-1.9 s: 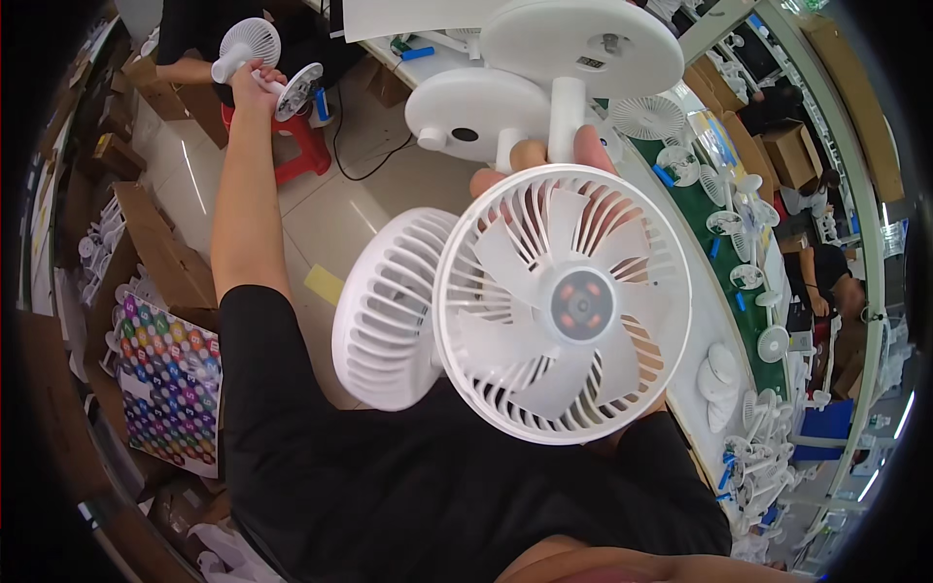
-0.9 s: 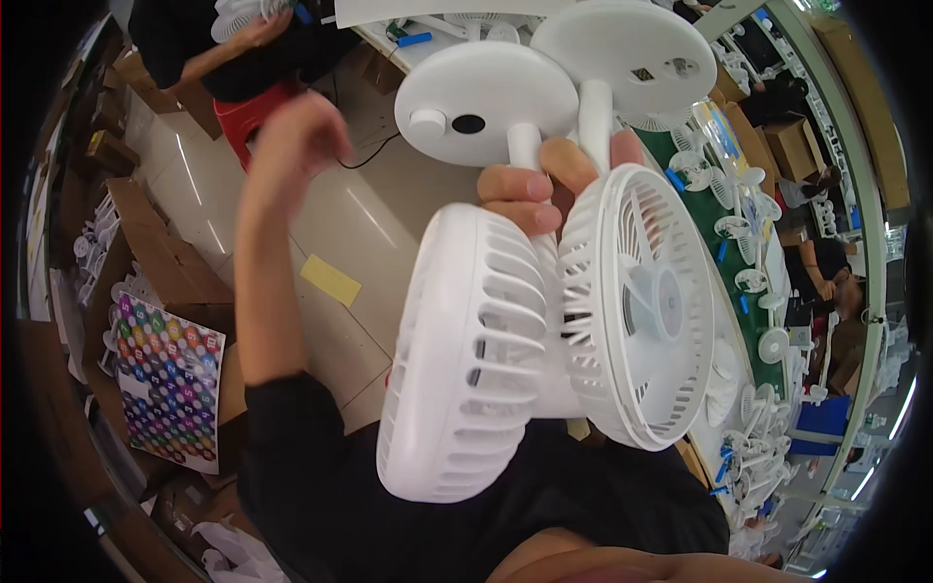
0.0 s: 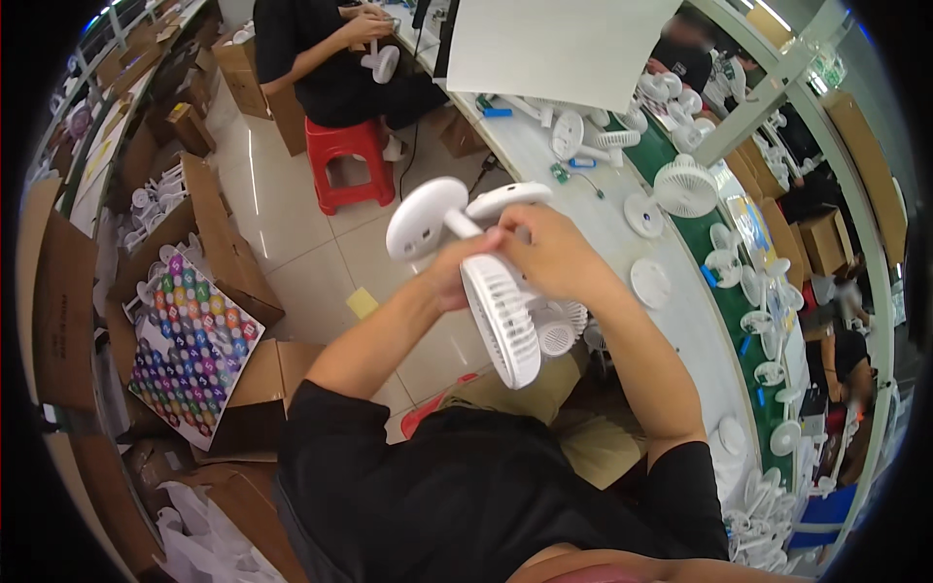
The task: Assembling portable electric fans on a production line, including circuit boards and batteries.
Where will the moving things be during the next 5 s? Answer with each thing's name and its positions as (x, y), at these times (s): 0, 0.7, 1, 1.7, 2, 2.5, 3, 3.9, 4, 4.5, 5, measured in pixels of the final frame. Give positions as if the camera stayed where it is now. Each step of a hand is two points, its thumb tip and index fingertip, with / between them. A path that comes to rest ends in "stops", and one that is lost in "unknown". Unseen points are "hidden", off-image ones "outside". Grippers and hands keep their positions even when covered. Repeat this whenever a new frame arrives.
pair of white desk fans: (488, 277) (356, 150) (304, 123) (287, 101) (279, 114) (267, 139) hidden hidden hidden hidden hidden
white fan with dangling blue battery: (776, 360) (776, 360) (776, 360) (776, 360) (770, 336) (755, 318) (782, 363) (762, 498) (766, 503) (777, 487) (777, 487)
white fan with dangling blue battery: (761, 324) (761, 324) (761, 324) (761, 324) (761, 324) (743, 284) (785, 320) (759, 481) (761, 487) (770, 481) (770, 481)
white fan with blue battery: (723, 257) (723, 257) (723, 257) (723, 257) (723, 257) (723, 257) (723, 257) (723, 257) (723, 257) (723, 257) (705, 277)
round white base cover: (650, 283) (650, 283) (650, 283) (650, 283) (650, 283) (650, 283) (650, 283) (650, 283) (650, 283) (650, 283) (622, 301)
left hand: (493, 244)/(520, 238) (351, 122)/(361, 116) (272, 138)/(285, 138) (423, 102)/(421, 106) (411, 112)/(405, 115) (402, 137)/(391, 137) (473, 163)/(463, 156) (238, 246)/(236, 244) (290, 219)/(298, 222) (495, 243)/(505, 231) (551, 317)/(575, 282)
right hand: (492, 240)/(490, 239) (638, 335)/(634, 323) (676, 442)/(676, 436) (702, 358)/(703, 352) (736, 336)/(737, 338) (698, 288)/(702, 297) (742, 308)/(741, 314) (732, 500)/(747, 503) (738, 509)/(753, 512) (772, 422)/(785, 420) (681, 284)/(697, 283)

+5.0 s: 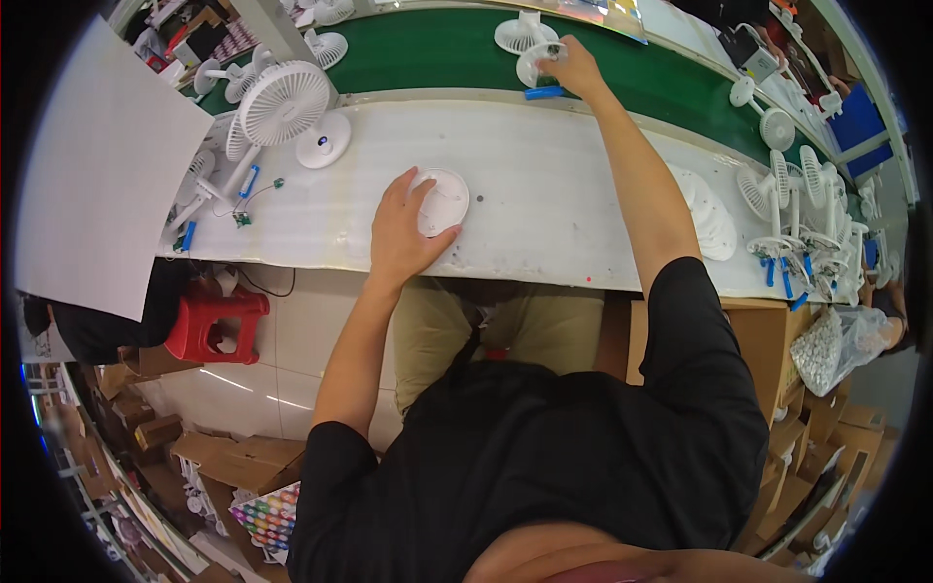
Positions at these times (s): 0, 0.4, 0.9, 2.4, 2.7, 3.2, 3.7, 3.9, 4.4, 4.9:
white fan with blue battery: (535, 51) (508, 94) (435, 224) (473, 302) (457, 288) (460, 289) (497, 290) (502, 259) (510, 249) (512, 259)
round white base cover: (437, 203) (519, 233) (562, 269) stops
left hand: (445, 226)/(428, 182) (528, 262)/(526, 229) (444, 226)/(424, 200) (456, 267)/(453, 247) (441, 256)/(435, 242) (446, 244)/(438, 228) (461, 250)/(467, 237) (454, 253)/(462, 240) (464, 268)/(471, 253) (476, 257)/(473, 244)
right hand: (538, 66)/(554, 48) (526, 79)/(543, 67) (442, 190)/(456, 172) (517, 265)/(525, 225) (468, 256)/(455, 238) (472, 233)/(460, 217) (491, 214)/(480, 202) (567, 201)/(561, 183) (581, 259)/(581, 251) (551, 253)/(541, 230)

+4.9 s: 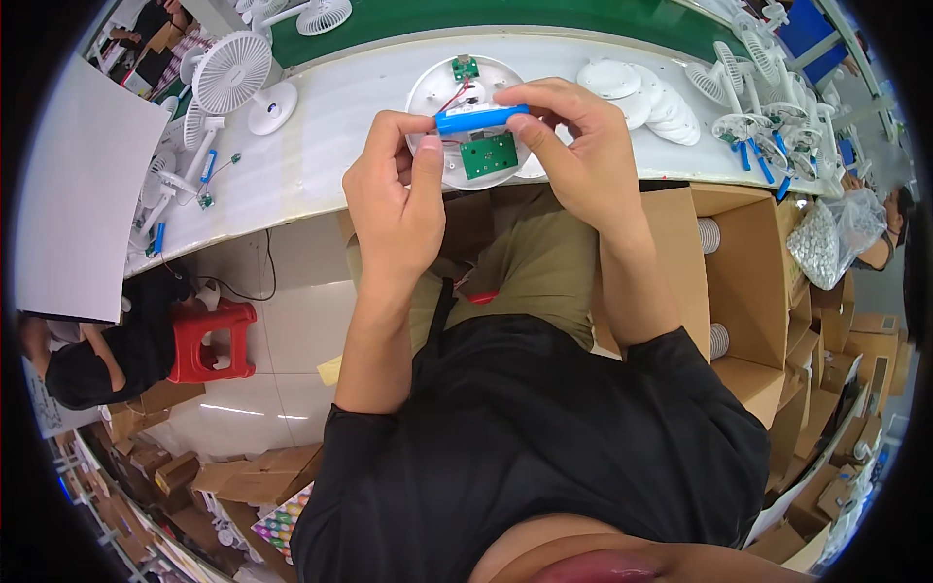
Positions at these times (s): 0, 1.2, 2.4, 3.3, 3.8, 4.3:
white fan with blue battery: (469, 121) (416, 115) (402, 132) (421, 143) stops
round white base cover: (534, 157) (510, 138) (509, 99) (434, 158) (417, 156) (422, 164)
left hand: (438, 146)/(432, 133) (349, 146)/(341, 127) (343, 175)/(313, 137) (413, 230)/(380, 173) (399, 246)/(369, 195) (404, 266)/(394, 226)
right hand: (515, 125)/(498, 103) (540, 162)/(531, 142) (520, 123)/(535, 88) (497, 180)/(515, 120) (474, 236)/(493, 162) (459, 260)/(446, 184)

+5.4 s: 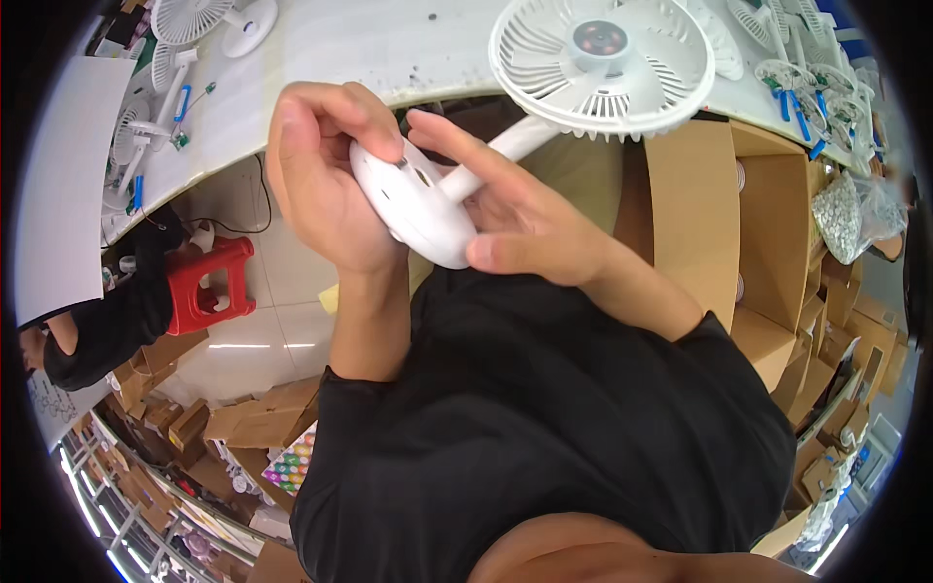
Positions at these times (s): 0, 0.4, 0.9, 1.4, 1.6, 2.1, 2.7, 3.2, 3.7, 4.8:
white fan with blue battery: (510, 146) (519, 154) (542, 147) outside outside outside stops
round white base cover: (404, 207) (416, 231) (418, 227) (432, 143) outside outside stops
left hand: (288, 124)/(369, 122) (289, 158)/(400, 156) (318, 143)/(422, 144) (345, 90)/(388, 107) (412, 1)/outside (346, 9)/outside (362, 12)/(346, 2) outside (371, 1)/outside (313, 12)/(303, 4)
right hand: (449, 244)/(407, 124) (444, 258)/(397, 117) (446, 282)/(417, 98) (452, 212)/(411, 105) (504, 25)/outside outside outside unknown

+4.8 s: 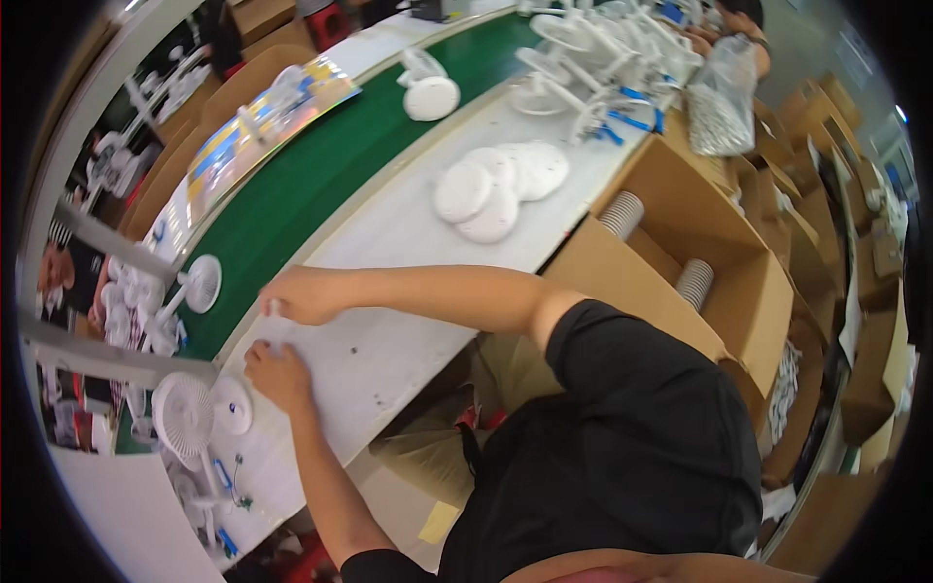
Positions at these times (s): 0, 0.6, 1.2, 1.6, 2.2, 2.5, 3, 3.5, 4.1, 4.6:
white fan with blue battery: hidden hidden (216, 223) (216, 223) (216, 223) (239, 192) (259, 227) (367, 429) (362, 447) (367, 439)
left hand: (286, 347)/(272, 342) (283, 347)/(270, 341) (272, 350)/(262, 345) (285, 350)/(275, 346) (299, 343)/(285, 339) (301, 337)/(285, 332) (294, 343)/(278, 337) (378, 384)/(356, 368) (363, 385)/(355, 383) (353, 388)/(345, 382)
right hand: (283, 307)/(272, 310) (567, 191)/(563, 181) (545, 193)/(542, 188) (617, 109)/(612, 97) (278, 237)/(267, 235) (266, 172)/(259, 168) (261, 189)/(261, 187) (396, 318)/(389, 302) (374, 360)/(364, 364) (356, 362)/(348, 361)

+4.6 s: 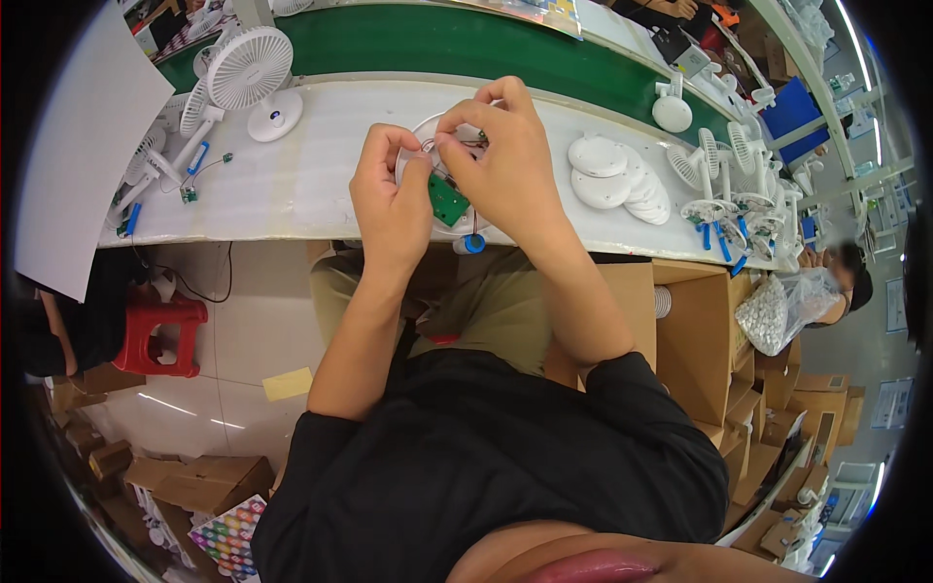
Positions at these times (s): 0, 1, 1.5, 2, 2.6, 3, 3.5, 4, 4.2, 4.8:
white fan with blue battery: (452, 172) (481, 181) (567, 103) (580, 76) (500, 140) (489, 157) (484, 157) (467, 166) (471, 171) (502, 199)
round white base cover: (598, 156) (598, 156) (598, 156) (598, 156) (598, 156) (583, 141) (570, 165) (587, 216) (580, 238) (540, 232)
left hand: (416, 163)/(416, 152) (423, 163)/(432, 147) (500, 113)/(506, 102) (526, 79)/(521, 79) (432, 126)/(423, 132) (406, 155)/(411, 151) (399, 164)/(403, 155) (390, 173)/(375, 126) (393, 177)/(377, 130) (424, 212)/(409, 164)
right hand: (451, 144)/(444, 137) (491, 252)/(498, 227) (582, 128)/(600, 100) (576, 101)/(574, 86) (504, 157)/(504, 126) (598, 135)/(609, 128) (580, 176)/(601, 153) (600, 231)/(626, 204) (593, 253)/(614, 218) (566, 250)/(583, 195)

